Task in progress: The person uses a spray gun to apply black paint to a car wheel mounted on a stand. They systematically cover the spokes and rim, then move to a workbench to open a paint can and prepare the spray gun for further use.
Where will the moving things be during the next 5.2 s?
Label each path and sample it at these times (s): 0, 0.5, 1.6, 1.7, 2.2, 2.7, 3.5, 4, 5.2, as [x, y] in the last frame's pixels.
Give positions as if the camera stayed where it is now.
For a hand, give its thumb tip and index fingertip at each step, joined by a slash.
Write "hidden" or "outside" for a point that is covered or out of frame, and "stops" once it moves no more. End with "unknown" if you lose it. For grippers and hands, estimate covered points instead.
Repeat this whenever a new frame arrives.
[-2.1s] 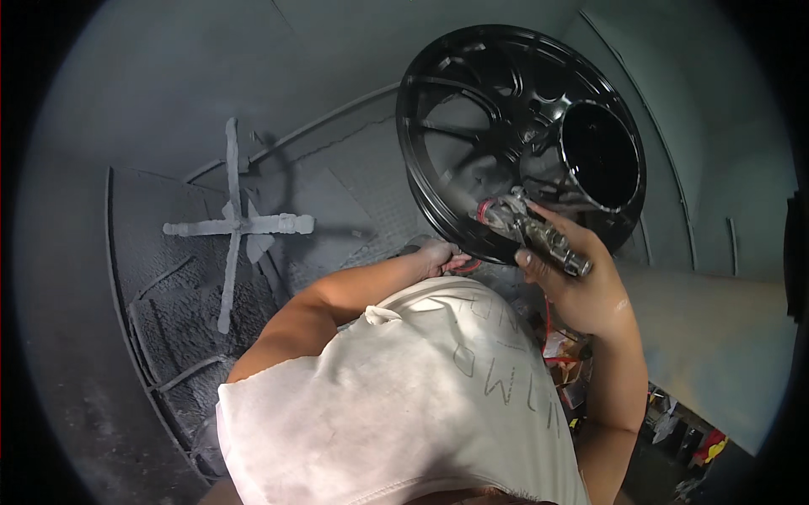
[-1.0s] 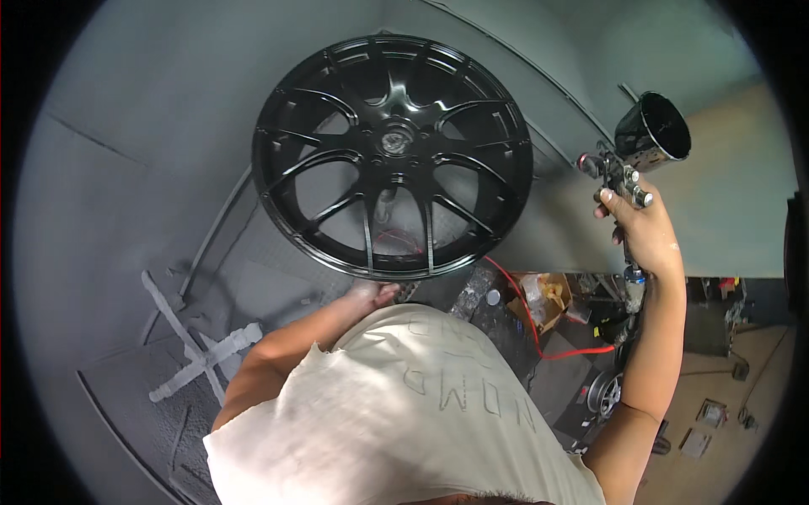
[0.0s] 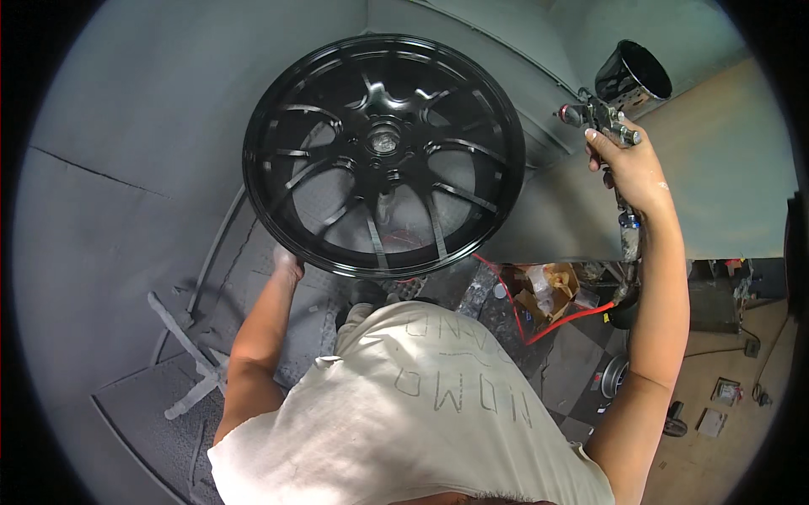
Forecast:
black alloy car wheel: [384, 149] [390, 143] [387, 151] [388, 151] [391, 150] [388, 153] [397, 152] [379, 162] [359, 157]
paint spray gun with black cup: [607, 116] [592, 133] [577, 110] [576, 109] [579, 103] [583, 97] [604, 203] [538, 257] [333, 132]
left hand: [289, 229]/[297, 226] [349, 276]/[361, 274] [336, 267]/[348, 267] [311, 246]/[322, 246] [289, 200]/[299, 196] [288, 202]/[297, 198] [375, 279]/[384, 279] [419, 320]/[422, 313] [375, 271]/[376, 275]
right hand: [586, 132]/[591, 139] [577, 155]/[571, 147] [563, 133]/[563, 131] [561, 131]/[561, 129] [563, 124]/[563, 123] [565, 117]/[566, 117] [595, 231]/[595, 225] [539, 298]/[528, 264] [328, 174]/[323, 160]

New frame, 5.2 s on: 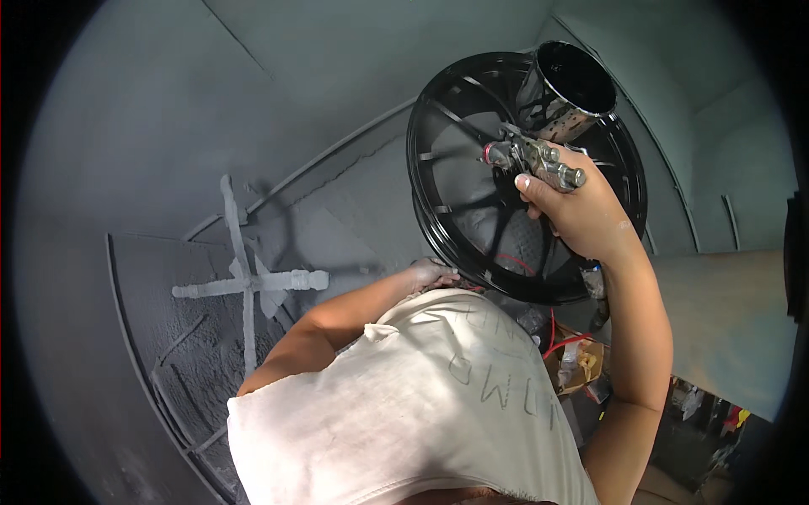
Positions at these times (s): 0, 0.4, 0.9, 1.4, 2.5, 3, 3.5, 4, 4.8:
black alloy car wheel: [527, 174] [528, 164] [531, 168] [523, 164] [614, 242] [584, 207] [560, 185] [543, 171] [556, 173]
paint spray gun with black cup: [541, 149] [560, 110] [666, 131] [681, 315] [604, 373] [604, 356] [656, 293] [680, 226] [668, 231]
left hand: [456, 271]/[455, 274] [453, 270]/[454, 271] [414, 238]/[418, 239] [411, 178]/[416, 180] [463, 319]/[460, 316] [481, 285]/[486, 277] [475, 281]/[481, 279] [402, 207]/[409, 206] [454, 293]/[455, 294]
right hand: [521, 183]/[514, 165] [541, 135]/[533, 122] [642, 141]/[640, 129] [666, 316]/[661, 320] [587, 387]/[599, 362] [586, 368]/[595, 342] [641, 320]/[636, 297] [663, 252]/[661, 225] [653, 260]/[647, 247]

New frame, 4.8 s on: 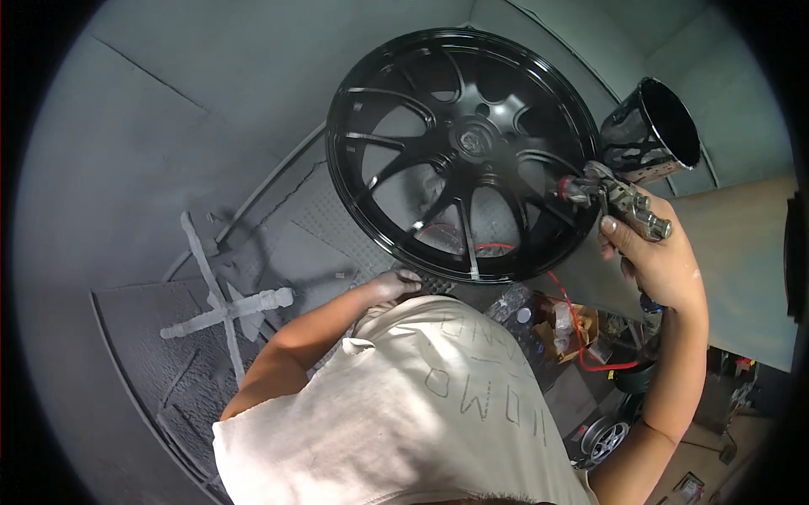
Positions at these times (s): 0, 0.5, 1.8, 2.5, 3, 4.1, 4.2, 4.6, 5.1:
black alloy car wheel: [469, 149] [468, 148] [463, 153] [449, 154] [455, 155] stops
paint spray gun with black cup: [619, 187] [623, 181] [536, 231] [518, 219] [542, 221] [530, 218] [550, 211] [515, 244] [542, 208]
left hand: [420, 286]/[422, 287] [416, 266]/[418, 267] [407, 263]/[407, 263] [383, 244]/[388, 250] [431, 273]/[435, 280] [413, 265]/[418, 270] [418, 272]/[422, 274] [373, 234]/[376, 231] [402, 252]/[408, 255]
right hand: [605, 224]/[598, 210] [609, 215]/[602, 202] [519, 280]/[509, 234] [497, 261]/[492, 218] [522, 265]/[517, 223] [501, 261]/[506, 221] [518, 250]/[528, 212] [489, 286]/[488, 240] [512, 244]/[519, 210]

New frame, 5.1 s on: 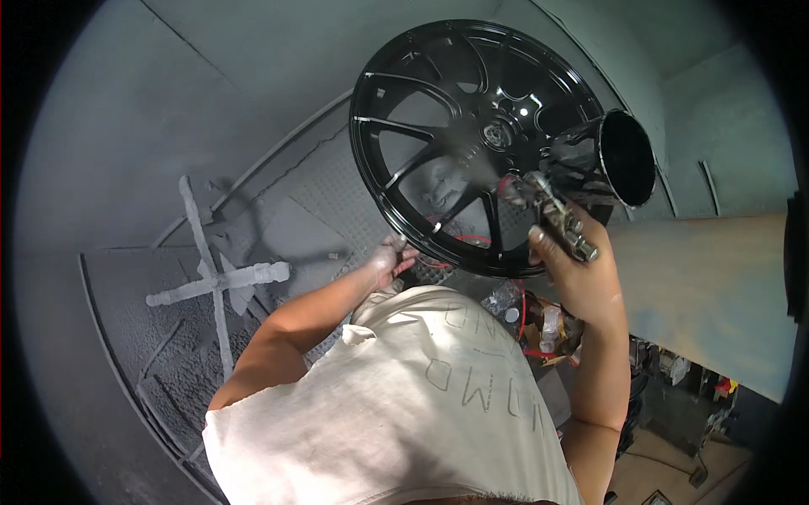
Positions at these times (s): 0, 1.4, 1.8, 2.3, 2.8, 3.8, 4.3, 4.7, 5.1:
black alloy car wheel: [488, 141] [485, 139] [481, 136] [473, 136] [468, 134] [469, 134] [464, 134] stops
paint spray gun with black cup: [559, 205] [557, 226] [619, 148] [676, 231] [647, 221] [641, 247] [612, 250] [642, 250] [598, 249]
left hand: [403, 237]/[409, 241] [422, 256]/[426, 255] [421, 255]/[427, 257] [418, 255]/[423, 257] [382, 234]/[388, 237] [381, 235]/[391, 235] [373, 217]/[381, 219] [378, 220]/[386, 224] [361, 196]/[370, 197]
right hand: [528, 235]/[535, 204] [533, 263]/[534, 237] [591, 171]/[592, 153] [651, 236]/[652, 226] [623, 230]/[628, 207] [619, 254]/[629, 235] [591, 267]/[591, 244] [617, 257]/[632, 240] [577, 266]/[582, 240]

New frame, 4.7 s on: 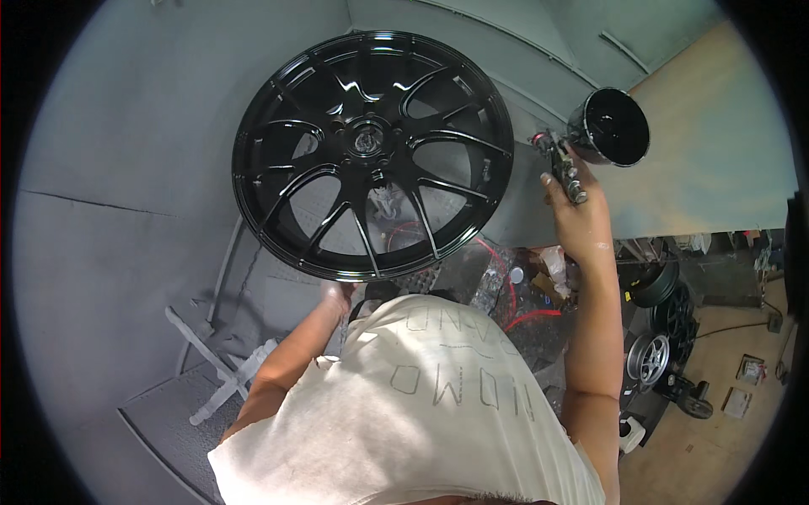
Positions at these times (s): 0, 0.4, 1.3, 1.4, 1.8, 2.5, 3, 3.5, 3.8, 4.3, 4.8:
paint spray gun with black cup: [566, 158] [509, 188] [522, 172] [546, 171] [518, 186] [521, 202] [560, 188] [538, 245] [552, 242] [556, 240] [559, 236]
left hand: [335, 262]/[345, 262] [310, 250]/[319, 247] [297, 252]/[304, 248] [299, 254]/[307, 251] [350, 277]/[360, 275] [318, 259]/[329, 255] [326, 259]/[336, 258] [303, 243]/[313, 235] [337, 262]/[348, 260] [271, 210]/[278, 206] [276, 211]/[282, 207]
right hand: [543, 181]/[552, 154] [493, 218]/[491, 188] [502, 197]/[511, 169] [522, 193]/[535, 165] [500, 218]/[498, 190] [503, 237]/[501, 201] [533, 220]/[535, 193] [518, 276]/[518, 243] [533, 268]/[531, 237] [535, 266]/[535, 232] [540, 258]/[539, 230]

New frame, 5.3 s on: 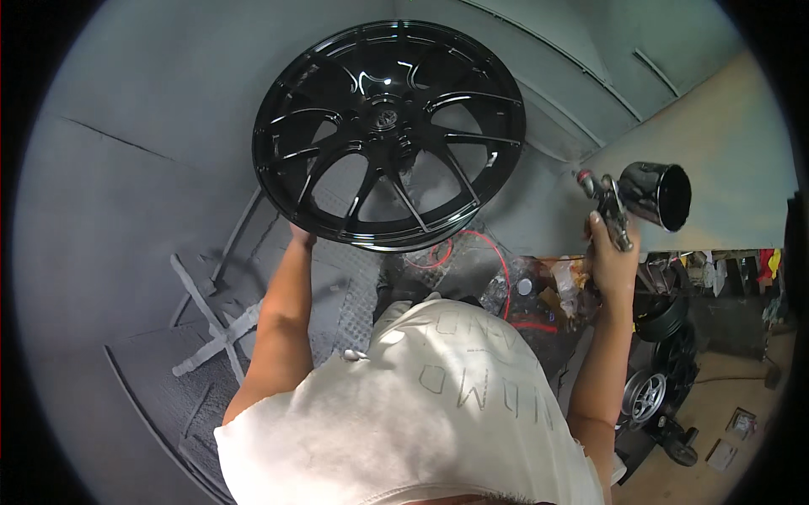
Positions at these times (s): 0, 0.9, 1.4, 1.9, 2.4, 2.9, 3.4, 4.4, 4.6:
paint spray gun with black cup: [614, 202] [586, 264] [580, 237] [421, 202] [415, 30] [581, 210] [541, 213] [577, 322] [595, 318]
left hand: [300, 196]/[305, 192] [430, 299]/[428, 298] [424, 274]/[427, 283] [401, 250]/[411, 243] [399, 245]/[411, 243] [420, 272]/[426, 278] [429, 358]/[425, 358] [529, 397]/[523, 393] [545, 384]/[535, 381]
right hand: [591, 216]/[593, 211] [568, 284]/[566, 257] [564, 269]/[564, 244] [422, 249]/[410, 210] [397, 62]/[400, 38] [563, 227]/[566, 214] [523, 224]/[530, 202] [566, 319]/[565, 320] [586, 312]/[585, 312]

